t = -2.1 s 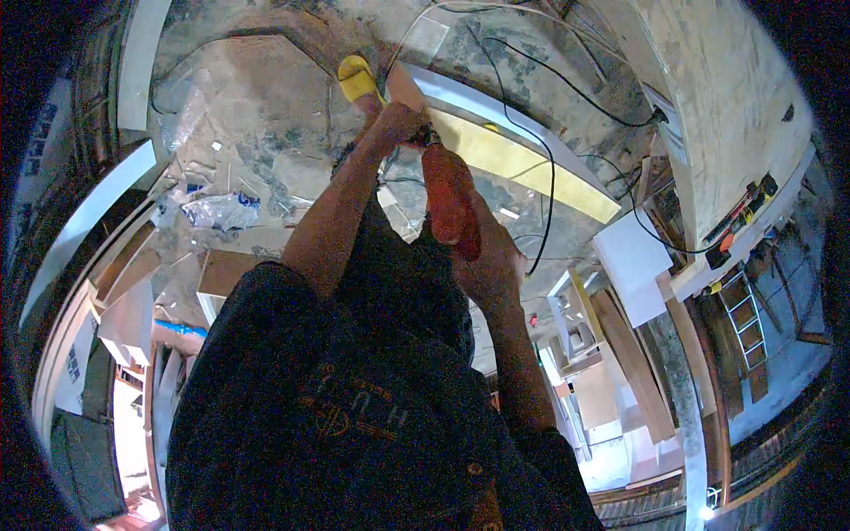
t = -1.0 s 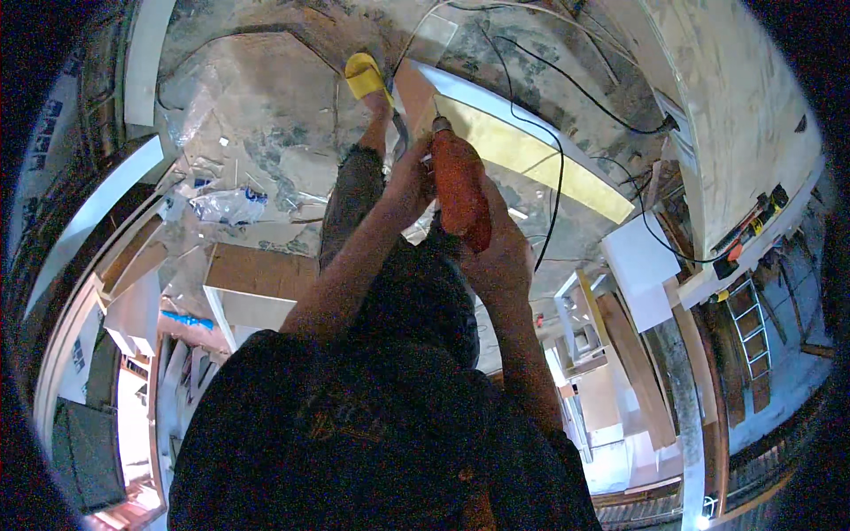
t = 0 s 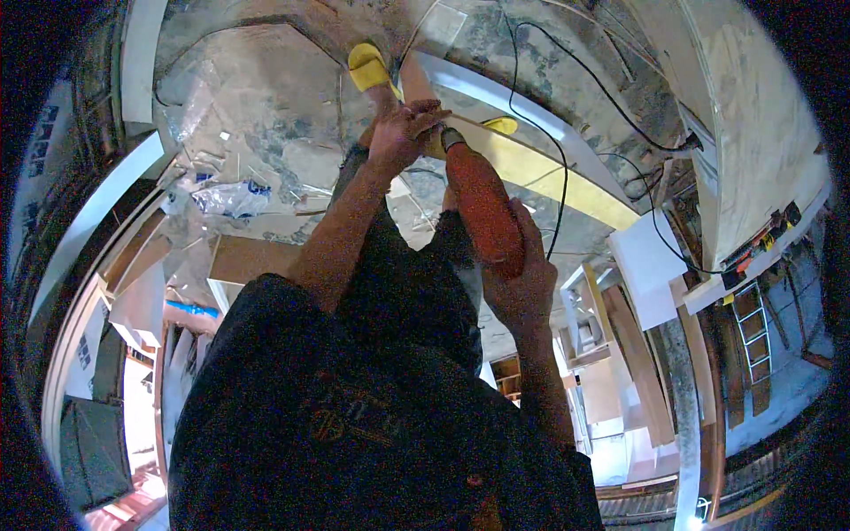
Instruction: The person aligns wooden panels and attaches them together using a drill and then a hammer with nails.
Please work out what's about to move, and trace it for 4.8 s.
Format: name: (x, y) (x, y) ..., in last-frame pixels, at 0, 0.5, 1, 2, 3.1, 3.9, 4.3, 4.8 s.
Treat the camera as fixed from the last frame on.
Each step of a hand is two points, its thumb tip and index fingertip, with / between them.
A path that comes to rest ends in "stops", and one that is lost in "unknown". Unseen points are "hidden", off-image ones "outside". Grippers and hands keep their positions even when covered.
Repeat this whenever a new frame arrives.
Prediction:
red corded electric drill: (482, 203) (483, 204) (481, 202) (475, 201) (471, 199) (451, 185) (492, 211) (497, 214)
left hand: (436, 130)/(447, 114) (434, 132)/(449, 114) (436, 134)/(450, 115) (435, 128)/(441, 104) (437, 127)/(431, 109) (437, 136)/(430, 116) (435, 130)/(432, 115) (432, 133)/(437, 117)
right hand: (484, 252)/(519, 202) (488, 254)/(519, 204) (489, 253)/(514, 197) (485, 249)/(507, 191) (481, 245)/(506, 182) (458, 237)/(482, 176) (499, 267)/(526, 205) (499, 262)/(530, 215)

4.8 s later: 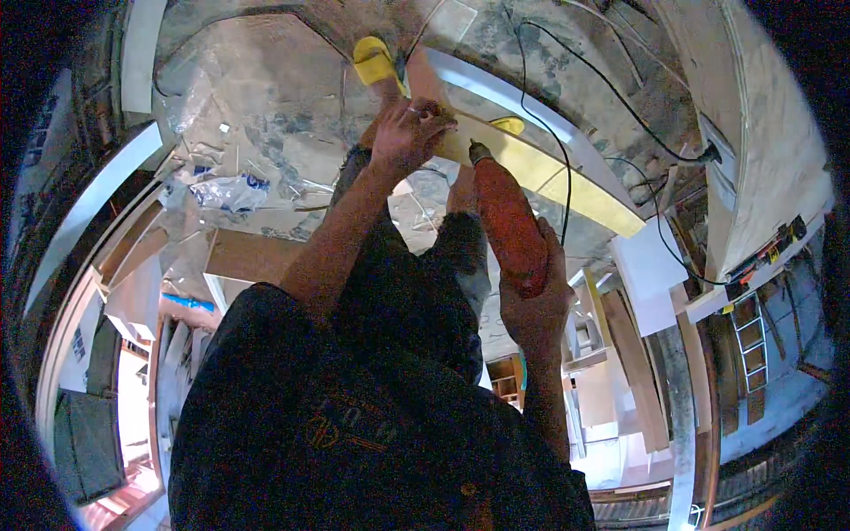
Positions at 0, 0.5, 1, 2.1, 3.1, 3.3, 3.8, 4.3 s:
red corded electric drill: (509, 220) (503, 222) (501, 216) (488, 217) (475, 214) (478, 213) (474, 211) (473, 208)
small metal screw: (450, 127) (408, 127) (435, 116) (445, 118) hidden hidden hidden hidden
right hand: (509, 271)/(543, 222) (500, 270)/(539, 222) (499, 263)/(536, 217) (485, 266)/(522, 214) (478, 268)/(513, 203) (485, 266)/(519, 196) (481, 265)/(513, 198) (482, 263)/(509, 201)

